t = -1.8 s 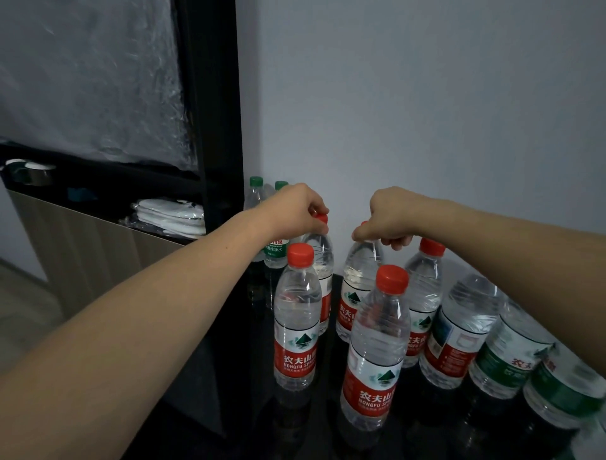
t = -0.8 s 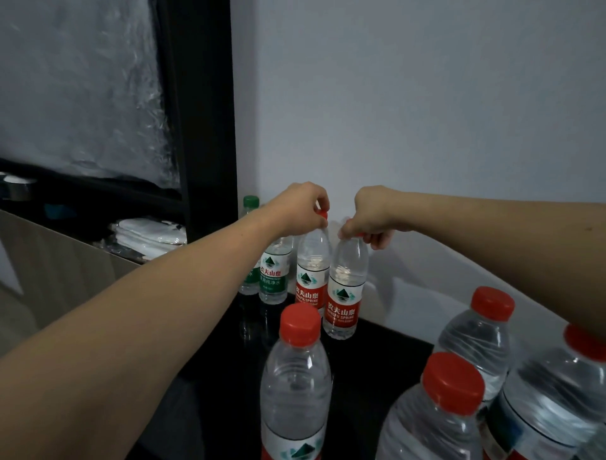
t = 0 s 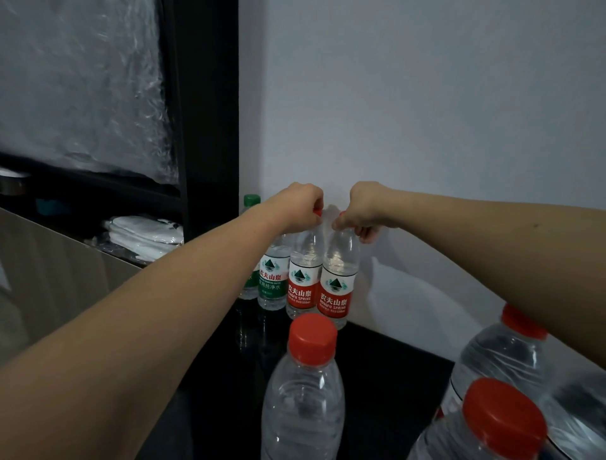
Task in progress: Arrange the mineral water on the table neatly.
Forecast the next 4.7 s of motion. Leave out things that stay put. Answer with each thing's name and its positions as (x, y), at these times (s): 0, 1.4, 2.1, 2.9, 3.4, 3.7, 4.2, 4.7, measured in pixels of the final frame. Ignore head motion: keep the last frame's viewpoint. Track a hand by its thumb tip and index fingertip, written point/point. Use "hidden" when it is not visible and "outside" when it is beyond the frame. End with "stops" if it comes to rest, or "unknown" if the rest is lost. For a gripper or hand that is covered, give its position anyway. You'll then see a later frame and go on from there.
red-capped water bottle: (304, 270) (538, 324) stops
red-capped water bottle: (338, 275) (375, 297) stops
red-capped water bottle: (497, 365) (497, 365) (503, 422) (487, 428) (497, 436) (507, 437) (421, 314) (394, 298)
red-capped water bottle: (578, 417) (578, 417) outside outside outside outside (495, 351) (447, 323)
left hand: (318, 217)/(319, 211) (478, 195)/(428, 166) (587, 334)/(519, 301) (523, 337)/(497, 317) (524, 338)/(497, 309) (527, 335)/(484, 301) (427, 246)/(410, 233) (403, 238)/(388, 229)
right hand: (333, 228)/(353, 227) outside outside (596, 364)/outside (595, 364)/outside (574, 337)/outside (473, 271)/(509, 274) (428, 256)/(457, 260)

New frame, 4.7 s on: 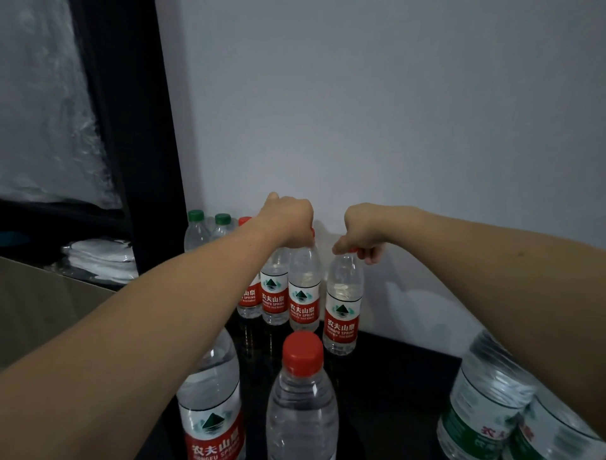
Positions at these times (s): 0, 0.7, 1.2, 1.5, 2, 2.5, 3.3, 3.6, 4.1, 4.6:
red-capped water bottle: (304, 286) (302, 285) (305, 285) (328, 304) stops
red-capped water bottle: (343, 302) (334, 292) (336, 290) (361, 305) stops
green-capped water bottle: (485, 403) (485, 403) (485, 403) (485, 403) (485, 403) (485, 403) (492, 402) (471, 373) (422, 318) (386, 294)
green-capped water bottle: (554, 432) (554, 432) (554, 432) (554, 432) (554, 432) (554, 432) outside outside (565, 352) (461, 318)
left hand: (317, 237)/(306, 230) (307, 228)/(302, 225) (306, 226)/(300, 227) (312, 219)/(303, 211) (478, 267)/(431, 257) (535, 322)/(494, 283) (516, 326)/(513, 304) (489, 290)/(482, 262) (427, 223)/(430, 207) (390, 234)/(391, 218)
right hand: (336, 250)/(357, 250) (324, 243)/(344, 242) (327, 253)/(348, 246) (347, 238)/(367, 232) outside/(590, 261) outside (563, 345)/outside (553, 291)/outside (490, 229)/(524, 226) (439, 244)/(451, 244)

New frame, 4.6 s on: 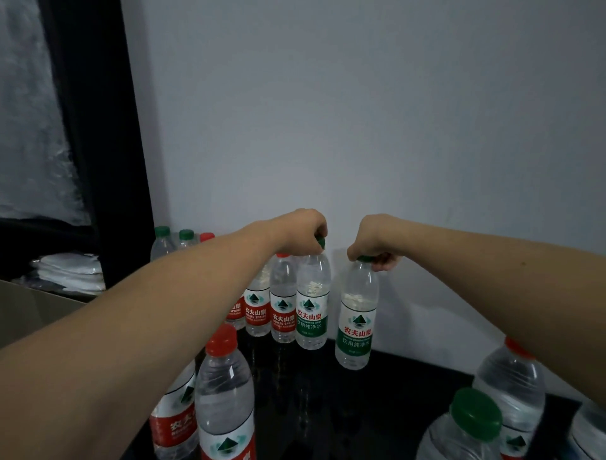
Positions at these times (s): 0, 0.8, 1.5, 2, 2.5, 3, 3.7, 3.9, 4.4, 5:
green-capped water bottle: (312, 297) (314, 301) (313, 301) (336, 328) stops
green-capped water bottle: (357, 313) (346, 311) (344, 310) (343, 322) stops
green-capped water bottle: (459, 432) (459, 432) (459, 432) (459, 432) (459, 432) outside outside outside (362, 331) (375, 319)
red-capped water bottle: outside outside outside outside outside outside outside outside (467, 347) (422, 325)
left hand: (320, 248)/(323, 234) (320, 260)/(322, 247) (321, 262)/(321, 249) (322, 226)/(312, 214) (404, 284)/(374, 253) (502, 429)/(473, 381) (491, 430)/(468, 399) (457, 387)/(438, 373) (383, 250)/(370, 236) (393, 268)/(384, 257)
right hand: (358, 256)/(366, 256) (348, 257)/(349, 262) (337, 262)/(349, 264) (374, 236)/(389, 232) (593, 322)/(575, 282) (605, 388)/outside outside outside/(604, 456) (448, 258)/(480, 258) (411, 279)/(430, 275)

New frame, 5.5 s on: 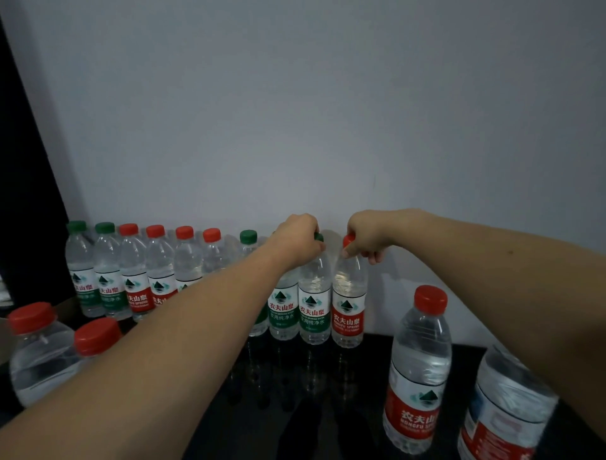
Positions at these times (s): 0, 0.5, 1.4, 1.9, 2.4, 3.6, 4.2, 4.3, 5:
red-capped water bottle: (348, 295) (348, 295) (363, 299) stops
red-capped water bottle: (43, 359) (43, 359) (43, 359) (40, 412) (50, 411) (377, 185) (419, 235) (410, 253) (385, 290)
red-capped water bottle: (99, 341) (99, 341) (99, 341) (134, 412) (119, 422) (477, 170) (474, 248) (465, 261) (440, 294)
left hand: (324, 243)/(315, 236) (323, 242)/(313, 236) (39, 245)/(49, 227) (34, 326)/(20, 334) (51, 320)/(28, 317) (397, 57)/(388, 59) (433, 159)/(425, 156) (426, 185)/(418, 182) (397, 247)/(389, 245)
right hand: (343, 256)/(361, 252) (341, 254)/(358, 246) (185, 287)/(202, 240) (75, 343)/(107, 317) (59, 357)/(101, 356) (466, 51)/(522, 61) (464, 180)/(495, 185) (455, 196)/(485, 201) (427, 242)/(450, 244)

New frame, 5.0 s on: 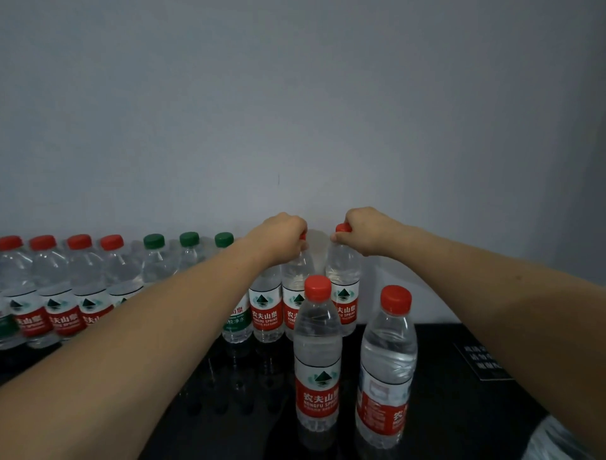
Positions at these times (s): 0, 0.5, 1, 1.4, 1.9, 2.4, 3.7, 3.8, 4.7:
red-capped water bottle: (296, 283) (295, 285) (295, 283) (330, 279) stops
red-capped water bottle: (344, 282) (335, 283) (333, 280) (363, 294) stops
green-capped water bottle: (559, 443) (559, 443) (559, 443) (559, 443) (559, 443) outside (377, 272) (371, 274) (369, 272)
green-capped water bottle: hidden hidden hidden outside outside outside (423, 290) (418, 292) (405, 289)
left hand: (305, 241)/(299, 240) (307, 243)/(298, 239) (304, 237)/(294, 229) (329, 197)/(315, 175) outside/(546, 318) outside (385, 223)/(378, 219) (380, 229)/(373, 223) (379, 235)/(366, 216)
right hand: (331, 235)/(352, 235) (321, 240)/(340, 242) (321, 236)/(339, 228) (411, 235)/(413, 202) outside outside (420, 247)/(430, 241) (414, 250)/(423, 245) (408, 250)/(402, 230)

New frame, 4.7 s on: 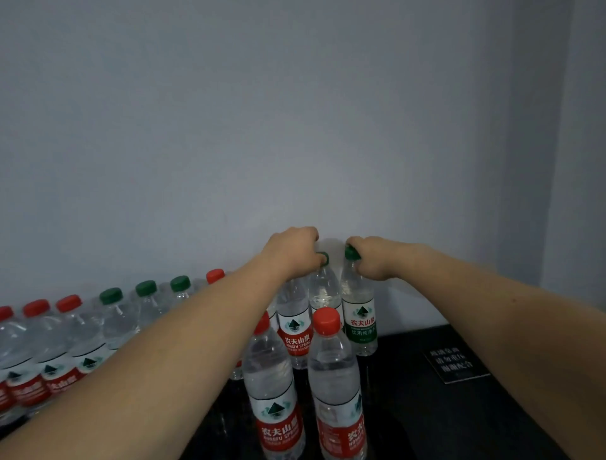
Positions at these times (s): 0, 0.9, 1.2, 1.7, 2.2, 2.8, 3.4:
green-capped water bottle: (325, 292) (340, 322) stops
green-capped water bottle: (359, 304) (375, 313) stops
red-capped water bottle: (273, 391) (263, 409) (297, 388) (407, 305) (396, 303) stops
red-capped water bottle: (336, 389) (341, 382) (383, 346) (440, 286) (422, 298) (420, 292) (420, 291)
left hand: (325, 256)/(313, 239) (270, 329)/(272, 300) (311, 303)/(308, 290) (412, 238)/(400, 231) (401, 250)/(392, 245) (396, 251)/(386, 242) (395, 245)/(387, 239)
right hand: (356, 266)/(351, 247) (310, 331)/(333, 330) (363, 283)/(391, 291) (423, 231)/(444, 230) (406, 246)/(423, 249) (405, 246)/(420, 242) (407, 247)/(424, 239)

